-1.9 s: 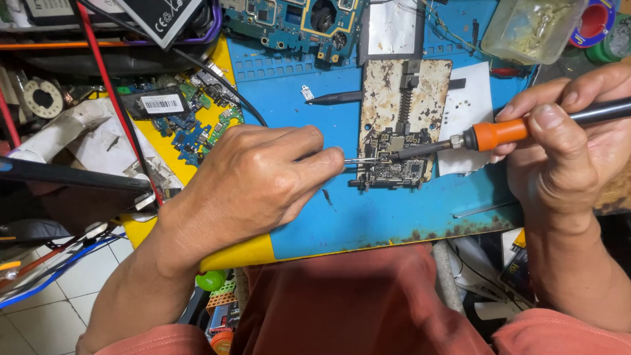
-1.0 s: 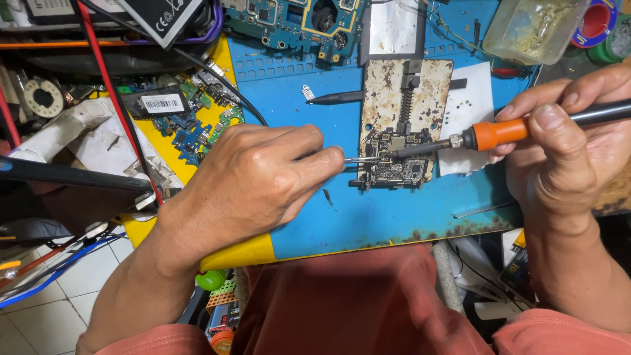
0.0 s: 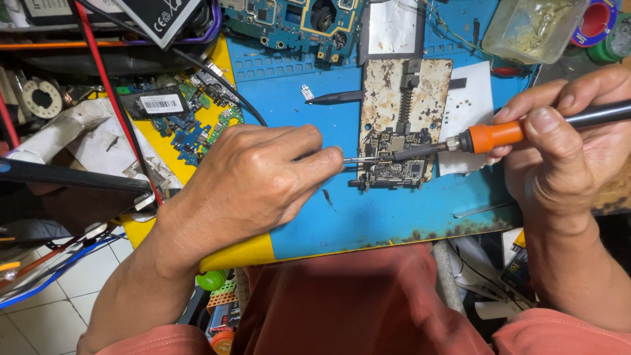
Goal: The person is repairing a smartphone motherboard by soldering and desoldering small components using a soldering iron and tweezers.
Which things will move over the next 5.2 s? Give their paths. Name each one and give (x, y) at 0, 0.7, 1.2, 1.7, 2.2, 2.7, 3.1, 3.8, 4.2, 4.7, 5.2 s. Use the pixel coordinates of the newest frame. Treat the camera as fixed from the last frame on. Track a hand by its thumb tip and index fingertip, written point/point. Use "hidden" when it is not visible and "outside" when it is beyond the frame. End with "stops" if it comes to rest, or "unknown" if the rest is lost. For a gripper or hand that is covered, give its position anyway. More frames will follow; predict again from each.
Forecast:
right hand: (539, 109)/(569, 100) (543, 118)/(576, 112) (547, 123)/(578, 117) (546, 122)/(576, 119) (551, 121)/(581, 118) stops

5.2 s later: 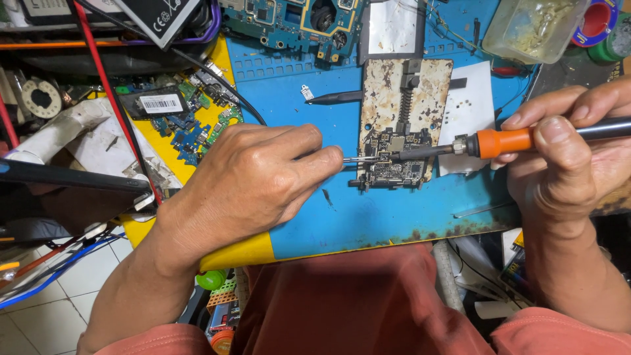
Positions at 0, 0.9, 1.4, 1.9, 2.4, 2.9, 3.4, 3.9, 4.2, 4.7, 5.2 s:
orange and black soldering iron: (505, 142) (509, 199) (496, 199) (497, 195) (499, 192) (499, 197) stops
right hand: (554, 120)/(583, 116) (543, 208)/(579, 206) (511, 189)/(522, 216) (517, 196)/(566, 208) (519, 193)/(569, 203) (519, 199)/(566, 211) (518, 202)/(561, 214) stops

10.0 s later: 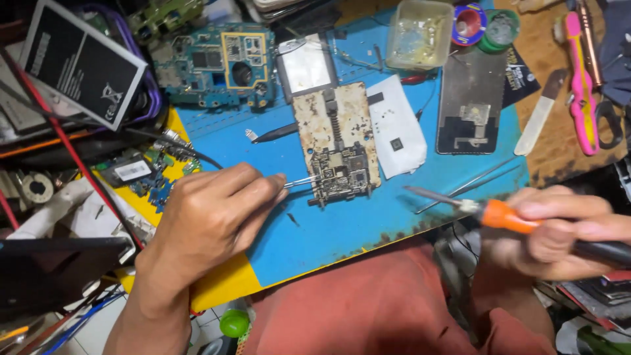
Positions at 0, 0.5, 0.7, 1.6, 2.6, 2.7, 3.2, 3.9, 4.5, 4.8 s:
orange and black soldering iron: (513, 219) (430, 194) (421, 194) (426, 192) stops
left hand: (283, 191)/(265, 199) (273, 188)/(258, 200) (271, 187)/(261, 197) (268, 184)/(258, 197) (262, 184)/(256, 199) (262, 184)/(257, 198) (263, 182)/(256, 199) (257, 183)/(254, 200) stops
right hand: (568, 227)/(586, 232) (456, 195)/(488, 196) (453, 200)/(478, 195) (451, 196)/(482, 197) (460, 191)/(485, 196) (464, 193)/(486, 195) (460, 192)/(486, 194) stops

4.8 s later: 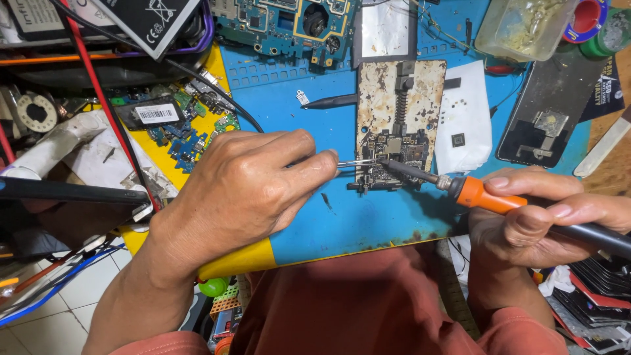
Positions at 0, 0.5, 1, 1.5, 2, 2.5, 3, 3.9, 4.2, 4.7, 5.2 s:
orange and black soldering iron: (488, 198) (525, 186) (504, 175) (540, 183) (507, 185) (503, 181) (499, 181) (495, 180) (498, 181) (496, 182) (504, 181)
right hand: (533, 206)/(556, 209) (580, 198)/(599, 192) (552, 168)/(574, 172) (594, 194)/(601, 182) (540, 181)/(568, 181) (537, 176)/(569, 177) (531, 177)/(567, 176) (526, 176)/(565, 179) (528, 175)/(558, 178) (527, 176)/(559, 178) (536, 175)/(561, 177)

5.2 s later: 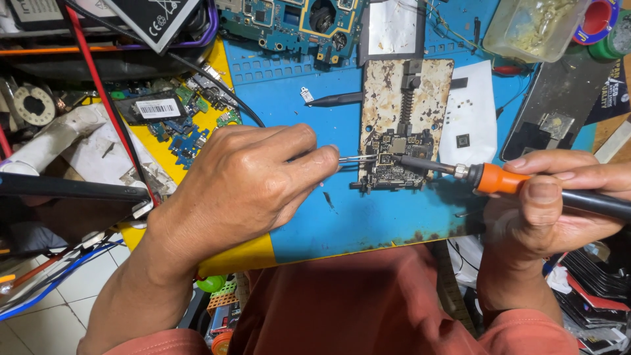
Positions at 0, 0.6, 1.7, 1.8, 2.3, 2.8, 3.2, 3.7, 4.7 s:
orange and black soldering iron: (509, 182) (503, 183) (630, 235) (620, 235) (623, 241) outside (623, 234) outside outside
metal tweezers: (345, 160) (345, 159) (306, 139) stops
left hand: (306, 149)/(299, 174) (308, 148)/(300, 174) (322, 158)/(329, 116) (333, 162)/(342, 112) outside outside outside outside outside
right hand: (543, 177)/(567, 180) (536, 174)/(562, 180) outside outside outside (629, 242)/outside (630, 238)/outside outside outside

